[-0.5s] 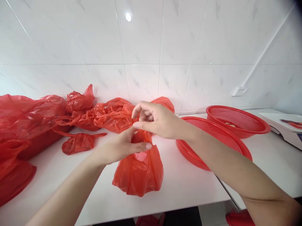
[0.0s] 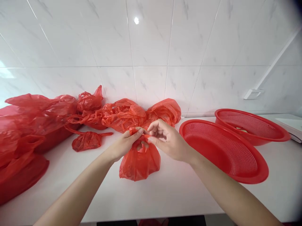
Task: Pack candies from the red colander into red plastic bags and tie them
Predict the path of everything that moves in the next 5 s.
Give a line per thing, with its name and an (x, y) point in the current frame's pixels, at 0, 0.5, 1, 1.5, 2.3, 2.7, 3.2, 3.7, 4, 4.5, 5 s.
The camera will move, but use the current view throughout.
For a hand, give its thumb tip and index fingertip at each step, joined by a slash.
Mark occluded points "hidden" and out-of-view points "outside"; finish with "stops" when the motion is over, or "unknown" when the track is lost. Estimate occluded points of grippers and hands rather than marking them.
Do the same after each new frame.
red plastic bag: (140, 161) (152, 160) (144, 162) (142, 162) (147, 155) (144, 156) (146, 155) (143, 151) (146, 154) (83, 155) (106, 143)
left hand: (144, 130)/(146, 142) (134, 147)/(143, 145) (122, 167)/(128, 172) (138, 144)/(138, 147) (137, 147)/(135, 145) (137, 146)/(134, 146) (134, 146)/(132, 146) (125, 140)/(125, 137) (147, 145)/(145, 142) (87, 140)/(87, 139) (144, 150)/(146, 148)
right hand: (151, 141)/(150, 136) (146, 139)/(140, 135) (156, 140)/(156, 145) (148, 145)/(149, 146) (157, 141)/(158, 142) (151, 147)/(154, 144) (156, 142)/(163, 148) (162, 138)/(166, 145) (162, 138)/(165, 145) (161, 140)/(163, 142) (161, 142)/(156, 142)

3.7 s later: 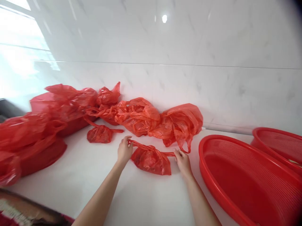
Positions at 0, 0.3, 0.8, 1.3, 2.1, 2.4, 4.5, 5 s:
red plastic bag: (151, 159) (154, 164) (89, 152) (87, 150) stops
red plastic colander: (252, 185) (252, 185) (252, 185) (252, 185) (252, 185) (252, 185) (286, 195) outside
red plastic colander: (281, 146) (281, 146) (281, 146) (281, 146) outside outside (164, 179) (164, 179)
small red and white wrapped candy: (257, 222) (257, 222) (257, 222) (257, 222) (257, 222) (257, 222) (280, 195) (286, 215)
yellow and red snack packet: (299, 164) (299, 164) (299, 164) (299, 164) outside outside (172, 194) (172, 194)
left hand: (134, 142)/(134, 138) (156, 153)/(155, 149) (97, 135)/(97, 134) (152, 160)/(155, 157) (174, 194)/(177, 190) (174, 192)/(177, 187) unknown
right hand: (174, 148)/(179, 158) (175, 149)/(177, 157) (173, 151)/(175, 153) (175, 158)/(168, 155) outside outside (278, 198)/(275, 194) (274, 203)/(277, 205)

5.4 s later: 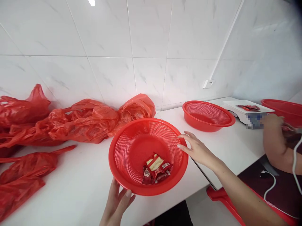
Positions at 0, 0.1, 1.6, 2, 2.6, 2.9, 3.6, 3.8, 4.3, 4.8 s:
red plastic bag: hidden hidden (114, 126) (118, 188) (115, 191) (108, 209) (110, 185) (117, 186) (122, 191) (126, 197)
red plastic colander: (149, 156) (153, 156) (176, 139) stops
yellow and red snack packet: (155, 163) (157, 163) (173, 151) (173, 151) (173, 151) (173, 151) (173, 151) (173, 151) (173, 151) (172, 134)
red candy with white face print: (147, 174) (149, 174) hidden hidden hidden hidden hidden hidden hidden (167, 152)
red candy bar with white label: (166, 166) (167, 167) hidden (176, 155) stops
left hand: (127, 184)/(119, 169) (131, 187)/(123, 170) (106, 194)/(114, 184) (85, 193)/(86, 177) (78, 191)/(77, 191) (77, 198)/(88, 193) (82, 209)/(75, 204) (89, 200)/(93, 195) unknown
right hand: (178, 146)/(176, 140) (184, 145)/(181, 142) (117, 122)/(111, 119) (124, 186)/(113, 192) (138, 173)/(131, 182) (121, 200)/(113, 192) (132, 164)/(126, 158) (128, 175)/(124, 166) (166, 147)/(162, 138) (172, 139)/(172, 134)

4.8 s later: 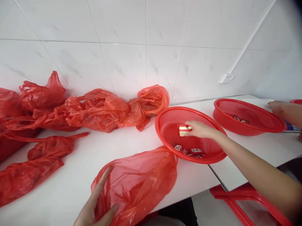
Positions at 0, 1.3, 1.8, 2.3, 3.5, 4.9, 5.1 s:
red plastic bag: (137, 185) (148, 187) hidden hidden (132, 189) (133, 188) (136, 188)
yellow and red snack packet: (185, 130) (143, 186) stops
red candy with white face print: (178, 148) (178, 148) (169, 141) (170, 134) (132, 165) (124, 184) (124, 184)
red candy bar with white label: (196, 151) (196, 151) (196, 151) (196, 151) (196, 151) (178, 142) (146, 171)
dark red candy bar with white lettering: hidden hidden (194, 153) (194, 153) (194, 153) (175, 130) (146, 153)
right hand: (184, 135)/(185, 130) (185, 152)/(173, 142) (180, 145)/(172, 139) (171, 136)/(167, 137) (128, 170)/(130, 168) (172, 138)/(174, 137) (146, 157)/(151, 155)

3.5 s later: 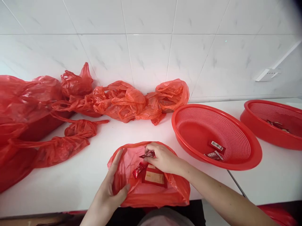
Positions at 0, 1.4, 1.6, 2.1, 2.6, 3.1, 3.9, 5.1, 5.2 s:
red plastic bag: (149, 176) (148, 175) (151, 176) (149, 177) (149, 176) (149, 178) (138, 174) (151, 163) (149, 162)
red candy with white face print: (148, 154) (141, 170) (141, 170) hidden hidden hidden hidden hidden hidden
red candy bar with white label: (217, 146) (200, 140) (166, 162) (137, 181) (137, 181) (137, 181) (137, 181) hidden hidden
dark red candy bar with white lettering: (213, 155) (196, 128) (164, 145) (145, 166) (146, 160) (146, 160) (146, 160) (152, 154) (152, 154)
small yellow and red candy: hidden (206, 156) (206, 156) (206, 156) (202, 153) (199, 151) (142, 180) hidden hidden
left hand: (129, 176)/(121, 150) (129, 175)/(118, 151) (131, 174)/(119, 150) (128, 175)/(115, 151) (128, 174)/(116, 150) (127, 176)/(115, 153) (118, 170)/(113, 152) (104, 151)/(98, 159) (99, 149)/(95, 159)
right hand: (144, 158)/(146, 157) (192, 135)/(194, 134) (165, 149)/(170, 148) (144, 163)/(140, 145) (211, 159)/(208, 157) (198, 149)/(201, 149) (165, 186)/(154, 168) (198, 119)/(191, 113) (199, 114)/(192, 108)

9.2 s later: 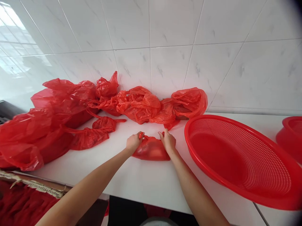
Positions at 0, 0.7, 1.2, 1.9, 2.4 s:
left hand: (143, 138)/(141, 136) (144, 140)/(142, 137) (144, 137)/(142, 137) (152, 138)/(148, 140) (152, 140)/(146, 141)
right hand: (160, 133)/(163, 134) (161, 135)/(163, 135) (158, 135)/(162, 136) (155, 141)/(161, 139) (157, 142)/(163, 140)

